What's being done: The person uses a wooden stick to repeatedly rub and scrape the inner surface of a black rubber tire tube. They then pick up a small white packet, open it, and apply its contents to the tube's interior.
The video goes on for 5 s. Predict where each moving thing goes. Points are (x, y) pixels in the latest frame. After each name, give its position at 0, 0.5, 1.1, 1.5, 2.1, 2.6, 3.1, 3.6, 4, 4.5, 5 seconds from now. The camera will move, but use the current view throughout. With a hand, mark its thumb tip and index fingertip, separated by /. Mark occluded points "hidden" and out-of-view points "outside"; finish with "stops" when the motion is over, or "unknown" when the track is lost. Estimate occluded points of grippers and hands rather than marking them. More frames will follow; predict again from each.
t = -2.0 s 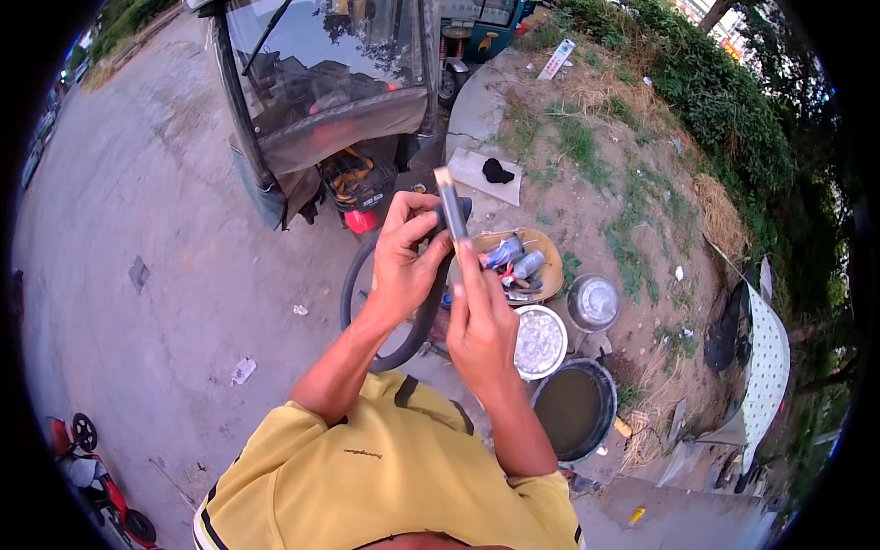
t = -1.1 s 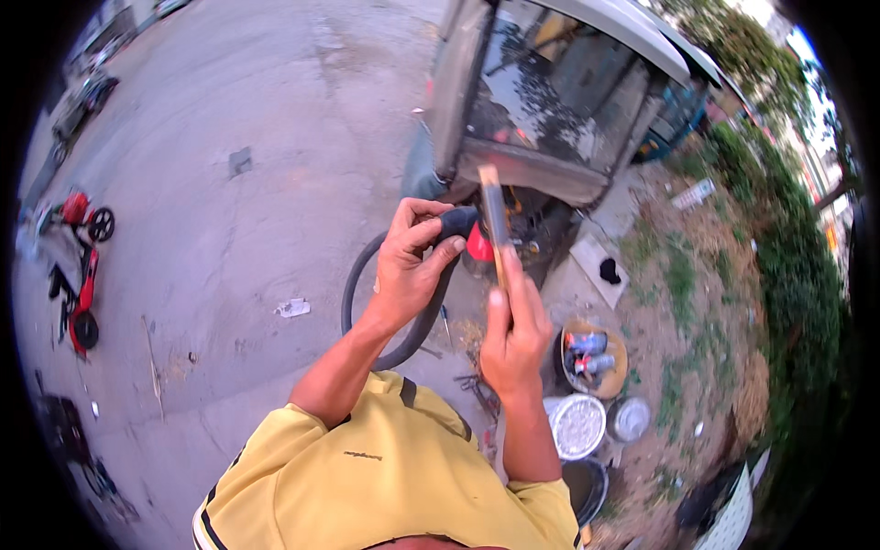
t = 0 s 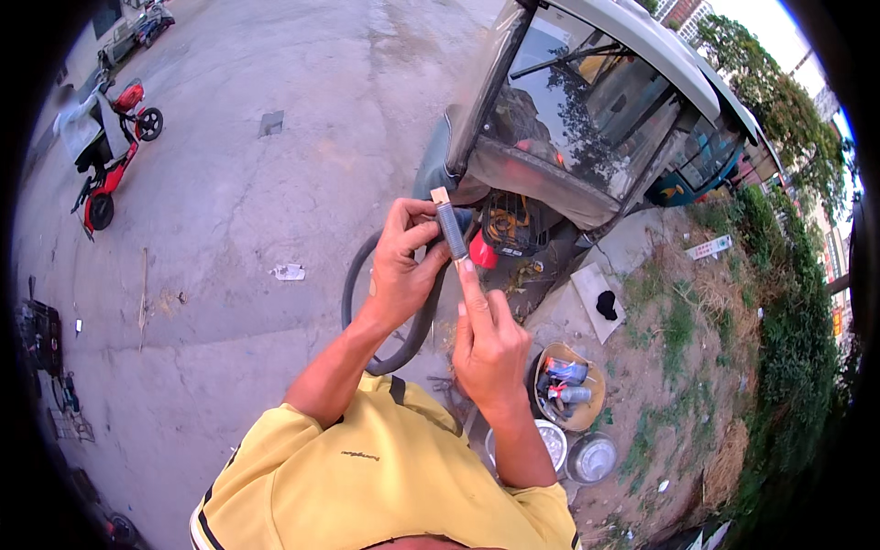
black rubber inner tube: (433, 296) (427, 310) (410, 301) (405, 302) (409, 308) (430, 312) (457, 276) (466, 285) (457, 285) (458, 287) (444, 309)
wooden stick with metal rasp: (458, 247) (452, 235) (436, 260) (431, 260) (428, 244) (508, 227) (525, 223) (517, 221) (549, 252) (524, 276) (511, 277)
left hand: (451, 241)/(458, 222) (444, 259)/(444, 238) (423, 250)/(423, 227) (414, 253)/(412, 233) (417, 258)/(415, 238) (442, 276)/(436, 255) (433, 298)/(421, 274) (444, 304)/(444, 283) (433, 297)/(427, 295) (443, 313)/(438, 280) (429, 331)/(423, 321)
right hand: (467, 304)/(466, 256) (463, 297)/(464, 250) (449, 308)/(454, 269) (437, 314)/(439, 276) (443, 300)/(444, 257) (459, 263)/(466, 256) (470, 264)/(483, 255) (494, 267)/(502, 258) (507, 277)/(513, 277) (485, 293)/(471, 299) (453, 305)/(458, 305)

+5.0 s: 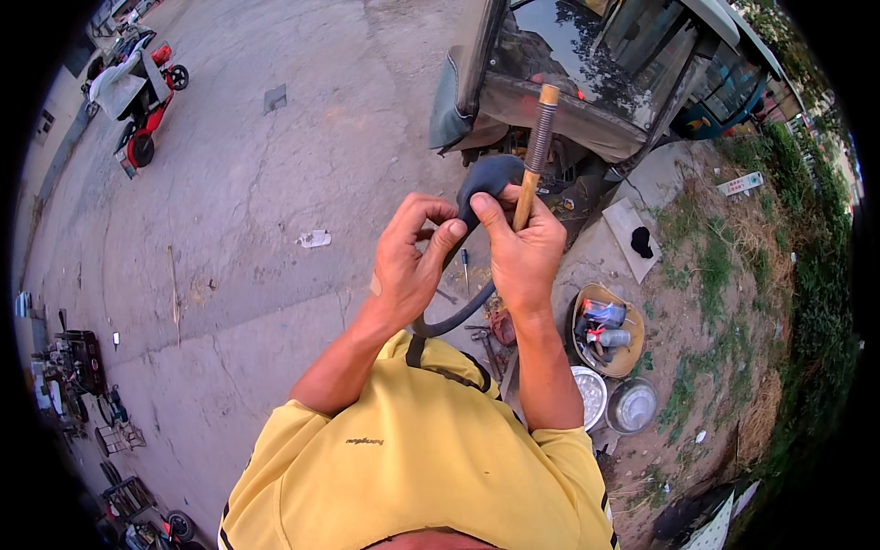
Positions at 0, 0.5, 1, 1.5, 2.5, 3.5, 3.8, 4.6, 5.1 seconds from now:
black rubber inner tube: (472, 199) (445, 254) (439, 225) (435, 220) (452, 200) (423, 210) (409, 236) stops
wooden stick with metal rasp: (535, 162) (511, 192) (507, 163) (504, 160) (549, 99) (453, 140) (446, 186) (439, 153) (426, 201)
left hand: (458, 223)/(452, 216) (432, 235)/(442, 246) (420, 200)/(437, 199) (414, 200)/(434, 200) (459, 235)/(449, 198) (427, 215)/(425, 200) (416, 201)/(418, 185) (421, 199)/(419, 186) (413, 193)/(413, 181)
right hand: (480, 193)/(485, 196) (460, 233)/(462, 219) (460, 189)/(460, 184) (458, 188)/(459, 181) (479, 125)/(512, 115) (458, 159)/(443, 158) (452, 237)/(464, 187) (443, 220)/(448, 163) (436, 253)/(430, 202)

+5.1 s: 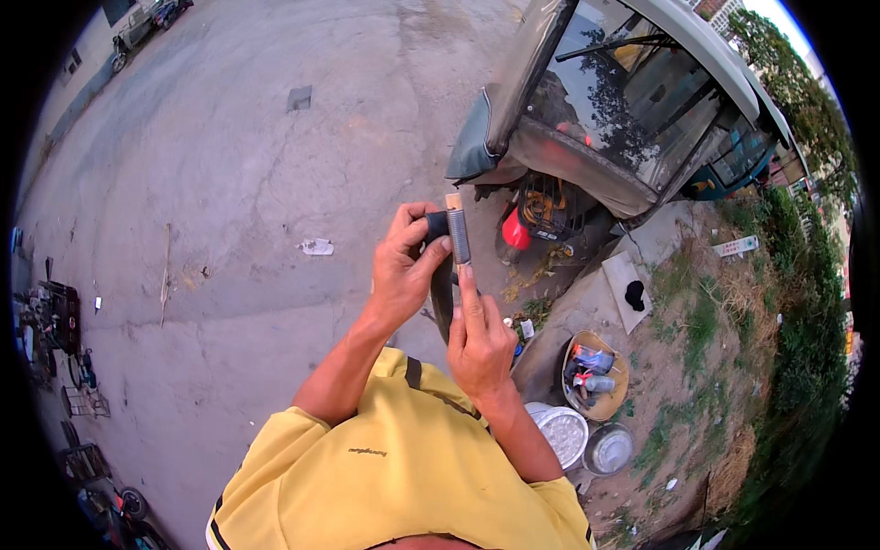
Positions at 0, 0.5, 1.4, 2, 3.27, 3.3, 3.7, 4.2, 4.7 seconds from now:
wooden stick with metal rasp: (462, 253) (466, 221) (461, 220) (466, 223) (482, 203) (481, 218) (465, 239) (459, 220) (488, 207)
left hand: (448, 241)/(449, 229) (455, 240)/(459, 222) (447, 225)/(451, 211) (455, 227)/(460, 214) (448, 228)/(452, 209) (448, 228)/(452, 209) (441, 232)/(445, 215) (445, 239)/(447, 225) (447, 235)/(447, 215)
right hand: (463, 302)/(469, 257) (466, 281)/(474, 231) (462, 284)/(470, 236) (463, 282)/(475, 234) (471, 276)/(482, 229) (472, 287)/(483, 242) (467, 295)/(473, 251) (467, 280)/(470, 232) (479, 264)/(489, 217)

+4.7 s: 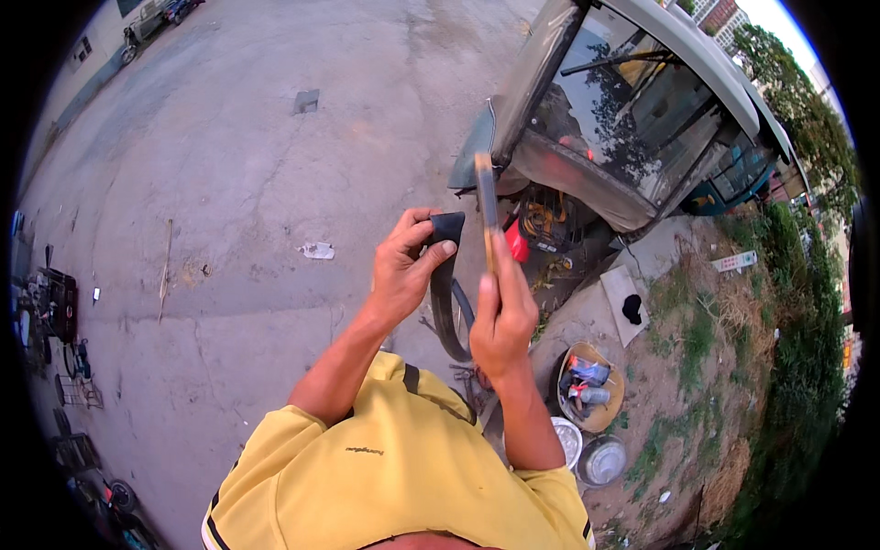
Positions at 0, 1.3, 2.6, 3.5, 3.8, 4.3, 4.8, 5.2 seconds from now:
wooden stick with metal rasp: (491, 220) (462, 246) (470, 248) (448, 218) (454, 230) (462, 234) (460, 215) (455, 218)
right hand: (480, 275)/(492, 231) (467, 301)/(473, 258) (472, 300)/(480, 261) (454, 277)/(460, 228) (458, 290)/(463, 243) (471, 291)/(472, 250) (466, 270)/(471, 227) (460, 276)/(469, 232)

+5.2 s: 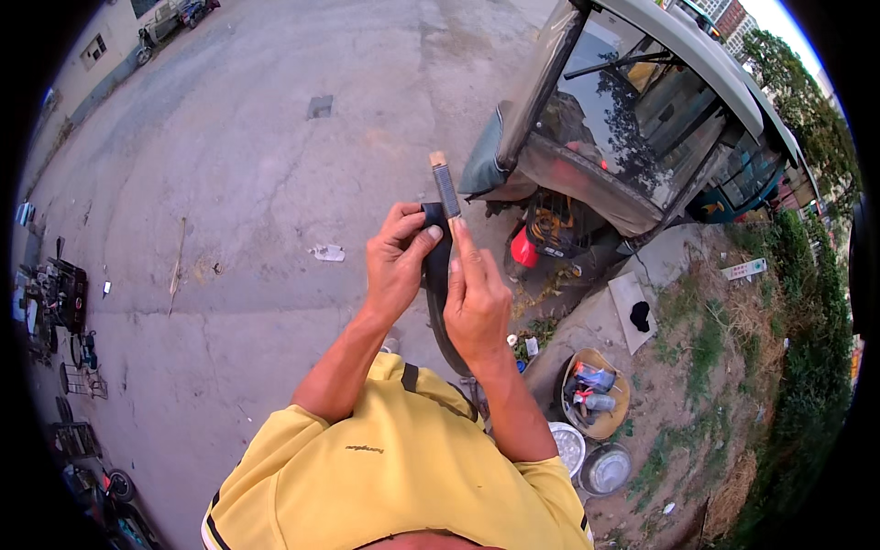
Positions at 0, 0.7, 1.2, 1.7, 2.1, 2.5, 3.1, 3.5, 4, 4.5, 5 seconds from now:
black rubber inner tube: (436, 282) (429, 277) (437, 273) (443, 282) (465, 266) (484, 298) (488, 294) (502, 285) (501, 274) (484, 272) (449, 289)
wooden stick with metal rasp: (452, 210) (445, 215) (473, 214) (502, 232) (512, 234) (529, 246) (569, 272) (587, 237) (586, 214) (528, 216) (494, 261)
left hand: (436, 231)/(439, 219) (429, 232)/(435, 219) (437, 227)/(440, 214) (453, 253)/(450, 229) (441, 275)/(437, 247) (458, 324)/(482, 288) (489, 331)/(491, 306) (492, 337)/(493, 314) (495, 307)/(494, 301) (489, 290)/(494, 272) (470, 257)/(471, 239)
right hand: (458, 267)/(465, 223) (449, 272)/(455, 228) (469, 264)/(481, 224) (477, 267)/(484, 254) (471, 282)/(492, 277) (531, 291)/(526, 274) (527, 295)/(528, 300) (522, 255)/(548, 266) (522, 238)/(551, 247) (485, 243)/(505, 251) (486, 306)/(510, 270)

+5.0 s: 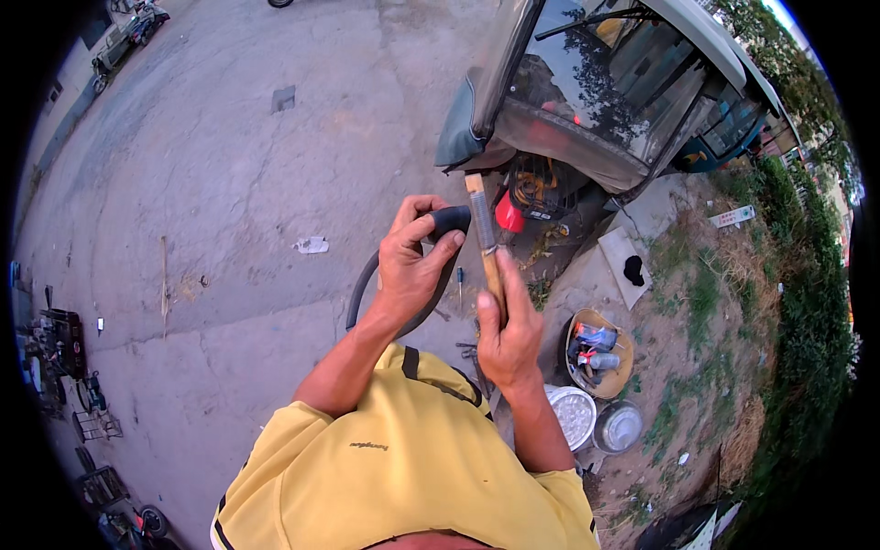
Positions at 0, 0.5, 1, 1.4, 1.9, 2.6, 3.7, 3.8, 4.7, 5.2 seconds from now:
wooden stick with metal rasp: (487, 242) (473, 231) (458, 204) (463, 186) (463, 223) (453, 214) (470, 205) (458, 225) (522, 189) (468, 235)
left hand: (460, 239)/(458, 220) (457, 227)/(458, 210) (452, 217)/(458, 206) (454, 214)/(461, 201) (456, 215)/(462, 203) (446, 215)/(454, 200) (447, 209)/(452, 198) (453, 211)/(455, 199) (466, 229)/(470, 214) (462, 216)/(468, 208)
right hand: (485, 290)/(505, 249) (473, 285)/(488, 239) (465, 257)/(472, 211) (475, 241)/(486, 196) (472, 272)/(480, 227) (462, 271)/(466, 225) (479, 262)/(490, 218) (469, 271)/(472, 229) (474, 234)/(494, 229) (474, 286)/(486, 243)

